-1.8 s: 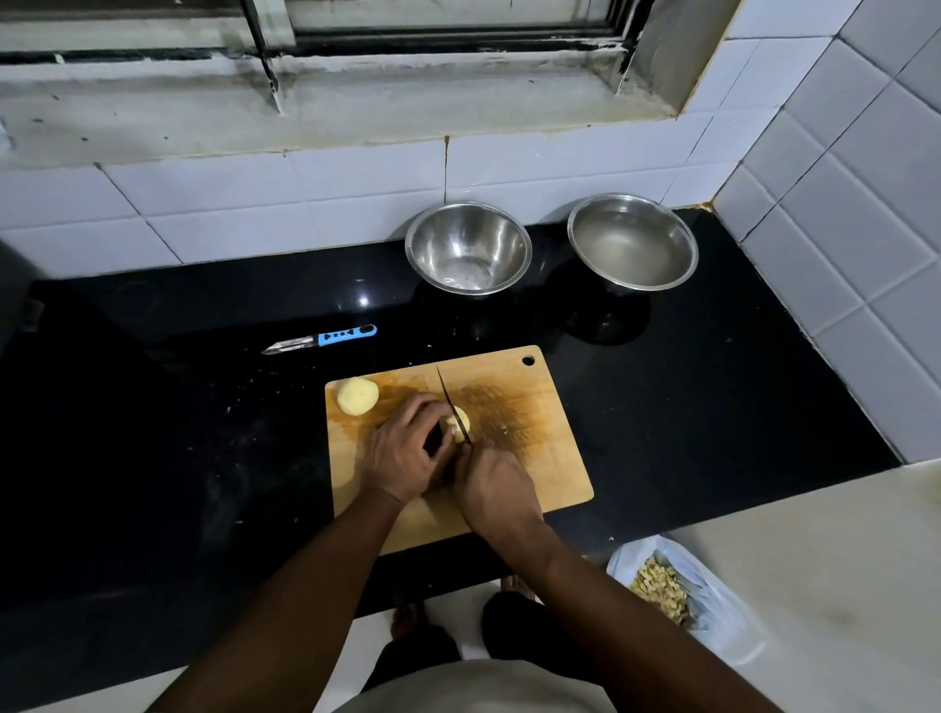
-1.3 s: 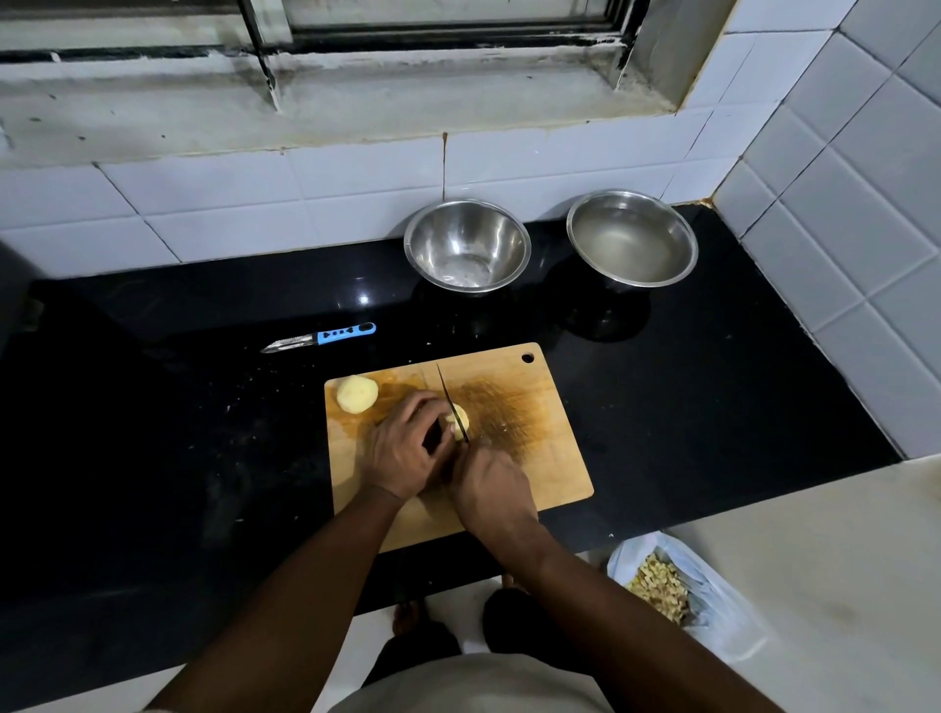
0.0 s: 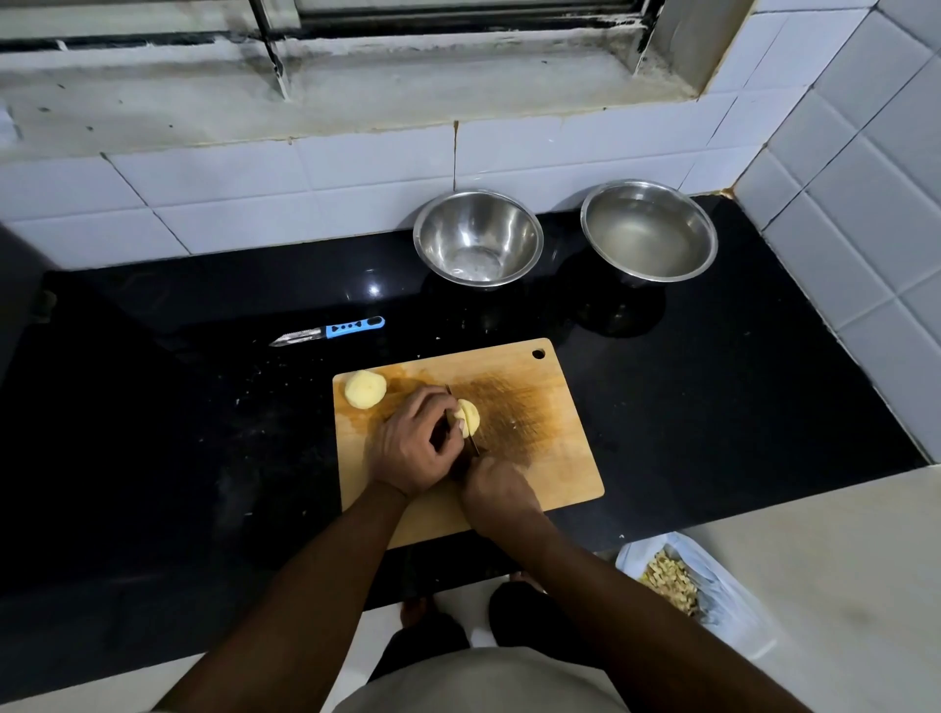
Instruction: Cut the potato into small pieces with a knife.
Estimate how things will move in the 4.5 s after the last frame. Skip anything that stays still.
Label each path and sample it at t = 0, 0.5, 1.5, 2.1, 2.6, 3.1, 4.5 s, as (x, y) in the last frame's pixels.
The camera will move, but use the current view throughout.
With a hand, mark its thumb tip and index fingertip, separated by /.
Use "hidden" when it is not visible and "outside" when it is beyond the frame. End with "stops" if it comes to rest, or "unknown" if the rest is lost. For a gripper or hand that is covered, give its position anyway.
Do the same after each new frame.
red-handled knife: (469, 432) (505, 471) (468, 347) (444, 339) (519, 414) (491, 438) (511, 481)
peeled potato: (463, 419) (458, 421) (452, 423) (457, 427) (470, 437) stops
peeled potato half: hidden (483, 409) (468, 393) (456, 371) stops
left hand: (457, 425)/(452, 409) (454, 422)/(447, 408) (465, 436)/(451, 405) (472, 440)/(455, 413) (478, 453)/(469, 421) (470, 450)/(471, 426) (473, 448)/(474, 413)
right hand: (481, 496)/(493, 510) (508, 523)/(526, 530) (458, 394)/(474, 376) (454, 369)/(462, 362) (515, 450)/(519, 469) (493, 462)/(499, 480) (516, 513)/(518, 533)

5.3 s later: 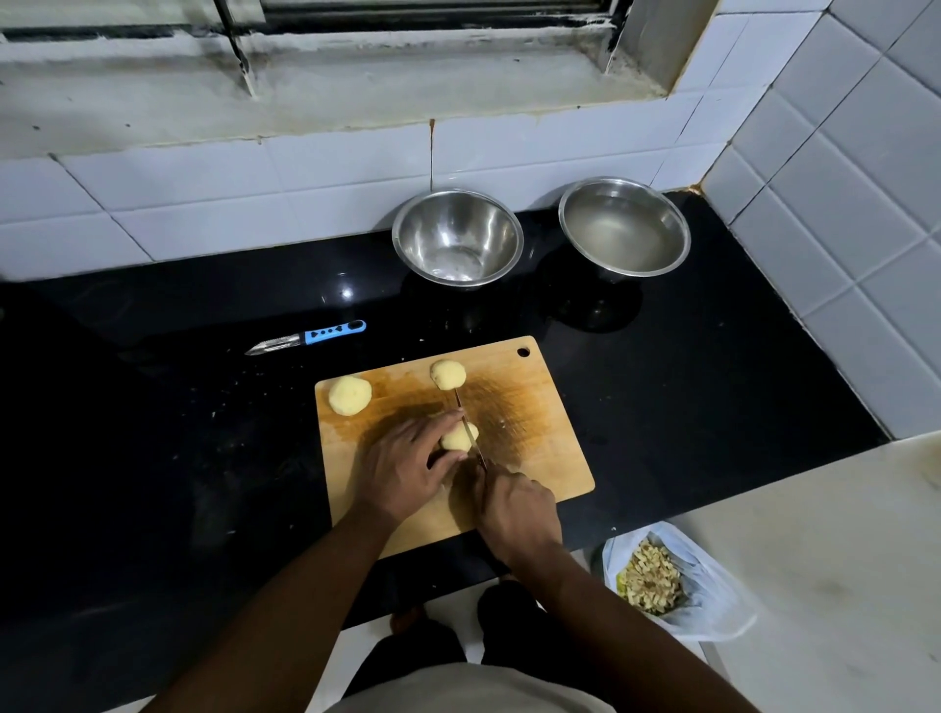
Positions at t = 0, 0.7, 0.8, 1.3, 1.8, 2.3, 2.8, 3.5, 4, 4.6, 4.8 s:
red-handled knife: (473, 440) (474, 452) (480, 468) (491, 492) (479, 446) (469, 442) (468, 450) (486, 497) (480, 483) (469, 439) (461, 440)
left hand: (462, 454)/(456, 411) (461, 450)/(464, 412) (462, 449)/(467, 413) (461, 449)/(465, 421) (454, 454)/(454, 433) (453, 453)/(453, 432) (446, 454)/(452, 431) (449, 452)/(452, 432) (444, 459)/(464, 432) (447, 452)/(448, 437) (447, 453)/(448, 438)
right hand: (476, 467)/(481, 485) (484, 481)/(488, 486) (490, 490)/(494, 495) (504, 544)/(513, 552) (478, 468)/(484, 490) (473, 464)/(480, 487) (469, 469)/(481, 492) (495, 523)/(505, 535) (484, 499)/(494, 517) (469, 466)/(479, 498) (464, 465)/(472, 491)

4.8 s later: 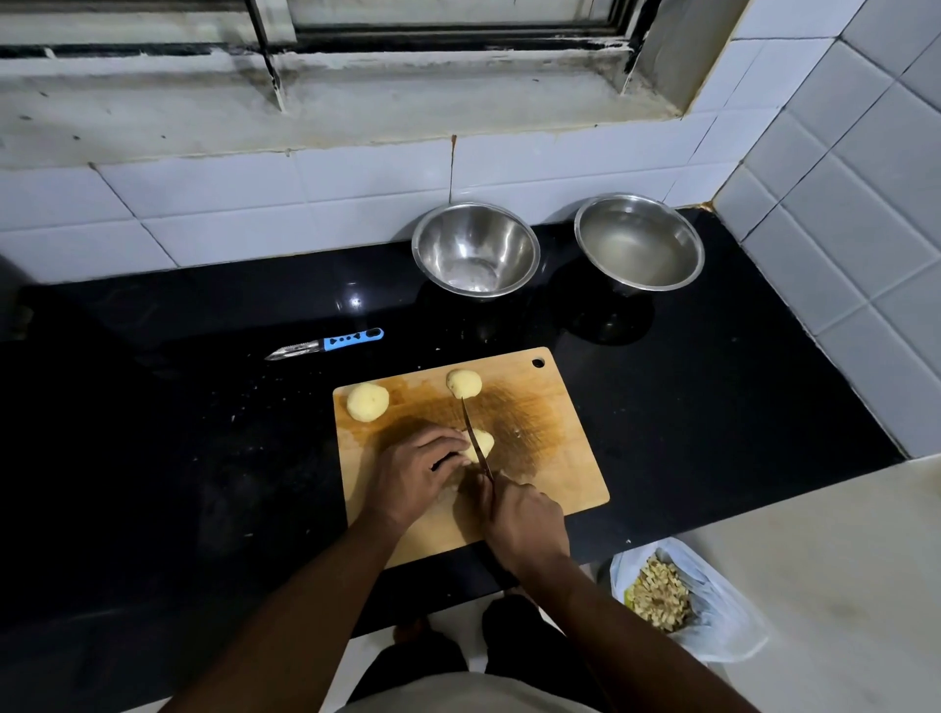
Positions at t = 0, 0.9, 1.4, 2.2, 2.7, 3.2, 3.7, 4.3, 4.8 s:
red-handled knife: (478, 448) (488, 484) (501, 509) (511, 495) (473, 450) (470, 457) (473, 465) (489, 507) (531, 425)
left hand: (463, 461)/(464, 446) (462, 459)/(463, 446) (460, 458)/(470, 435) (459, 461)/(464, 447) (455, 460)/(462, 452) (452, 457)/(462, 452) (450, 456)/(458, 451) (451, 458)/(460, 452) (451, 460)/(477, 416)
right hand: (481, 474)/(488, 500) (495, 510)/(502, 511) (507, 545)/(516, 546) (514, 526)/(521, 555) (478, 475)/(484, 499) (478, 484)/(489, 488) (475, 490)/(487, 490) (510, 559)/(519, 583) (530, 455)/(532, 485)

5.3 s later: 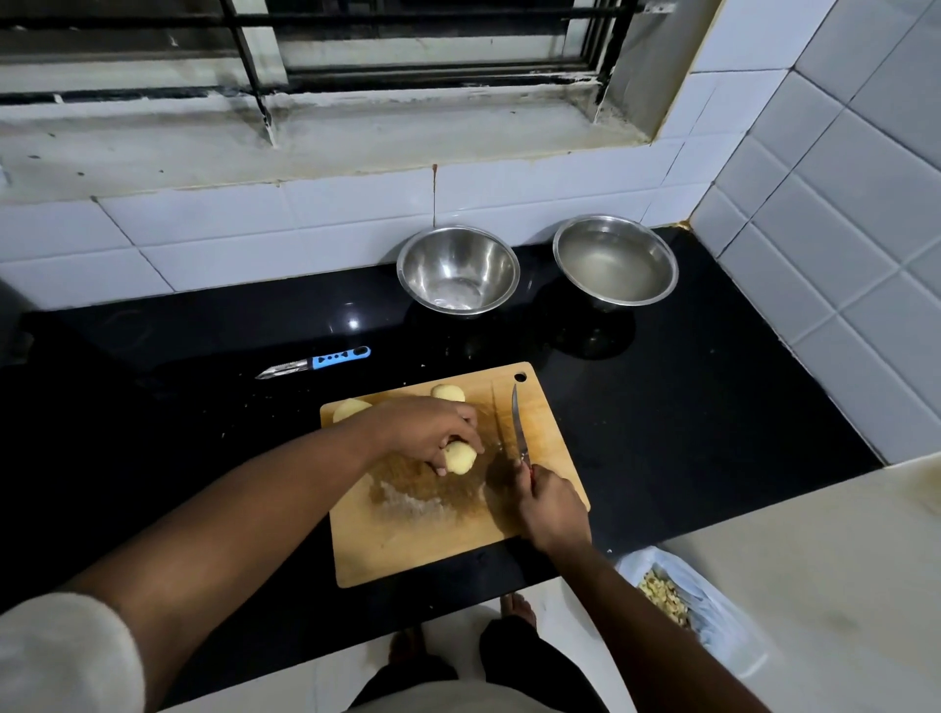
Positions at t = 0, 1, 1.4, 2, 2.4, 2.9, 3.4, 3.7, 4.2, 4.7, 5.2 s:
red-handled knife: (520, 438) (475, 472) (490, 460) (473, 461) (470, 460) (466, 462) (466, 466) (471, 488) (475, 492) (460, 454) (458, 453)
left hand: (444, 474)/(482, 445) (450, 471)/(444, 428) (454, 472)/(461, 417) (448, 466)/(454, 441) stops
right hand: (516, 461)/(516, 491) (485, 507)/(489, 513) (489, 485)/(492, 501) (476, 505)/(484, 495) (465, 497)/(471, 500) (465, 499)/(469, 502) (470, 496)/(479, 493) (478, 515)/(487, 508) (475, 522)/(487, 528) (457, 485)/(464, 499) (449, 489)/(457, 496)

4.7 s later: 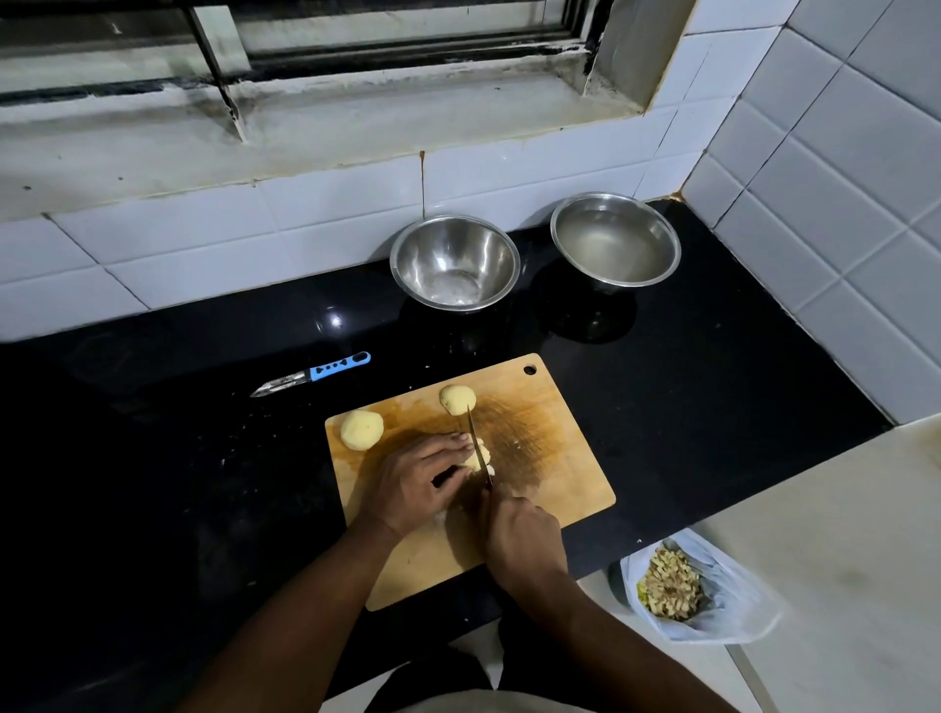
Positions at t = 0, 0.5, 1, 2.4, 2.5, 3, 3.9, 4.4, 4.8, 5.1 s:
red-handled knife: (481, 459) (478, 458) (479, 468) (477, 461) (473, 460) (469, 463) (486, 510) (466, 465) stops
left hand: (466, 469)/(468, 446) (465, 467)/(469, 445) (463, 464)/(468, 445) (460, 468)/(459, 446) (459, 468)/(459, 447) (452, 465)/(458, 448) (456, 465)/(454, 457) stops
right hand: (482, 492)/(489, 504) (474, 497)/(481, 503) (483, 500)/(488, 502) (481, 491)/(485, 499) (478, 491)/(482, 494) (480, 499)/(489, 481) (501, 548)/(507, 546) (464, 498)/(472, 504) (458, 501)/(471, 501) (467, 498)/(474, 497)

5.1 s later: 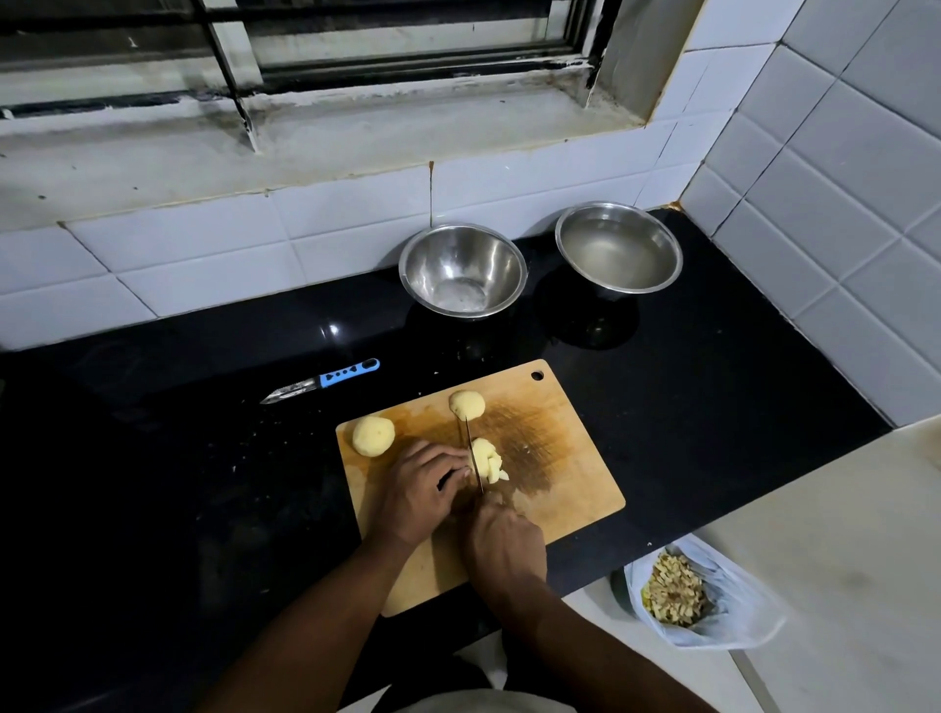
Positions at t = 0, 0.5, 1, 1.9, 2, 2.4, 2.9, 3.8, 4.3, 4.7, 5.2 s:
red-handled knife: (476, 469) (477, 481) (485, 517) (560, 439) (564, 440) (580, 440) (587, 379) (550, 360) (553, 359) (560, 357) (561, 355)
peeled potato: (487, 462) (486, 462) (485, 462) (490, 459) (495, 453) (529, 409) (543, 403) (535, 408) (538, 403) stops
left hand: (463, 465)/(464, 461) (464, 465)/(464, 462) (461, 466)/(460, 464) (512, 480)/(475, 423) (517, 472)/(477, 427) (551, 415)/(510, 395) (553, 410)/(525, 382) (537, 411)/(536, 401) (528, 406)/(541, 386) (526, 411)/(533, 373) (542, 417)/(530, 373)
right hand: (480, 502)/(485, 502) (487, 523)/(496, 501) (497, 565)/(501, 554) (552, 467)/(554, 486) (558, 467)/(558, 487) (575, 470)/(578, 495) (583, 408)/(581, 428) (546, 394)/(548, 397) (536, 408)/(550, 394) (548, 387)/(559, 398) (540, 392)/(554, 394)

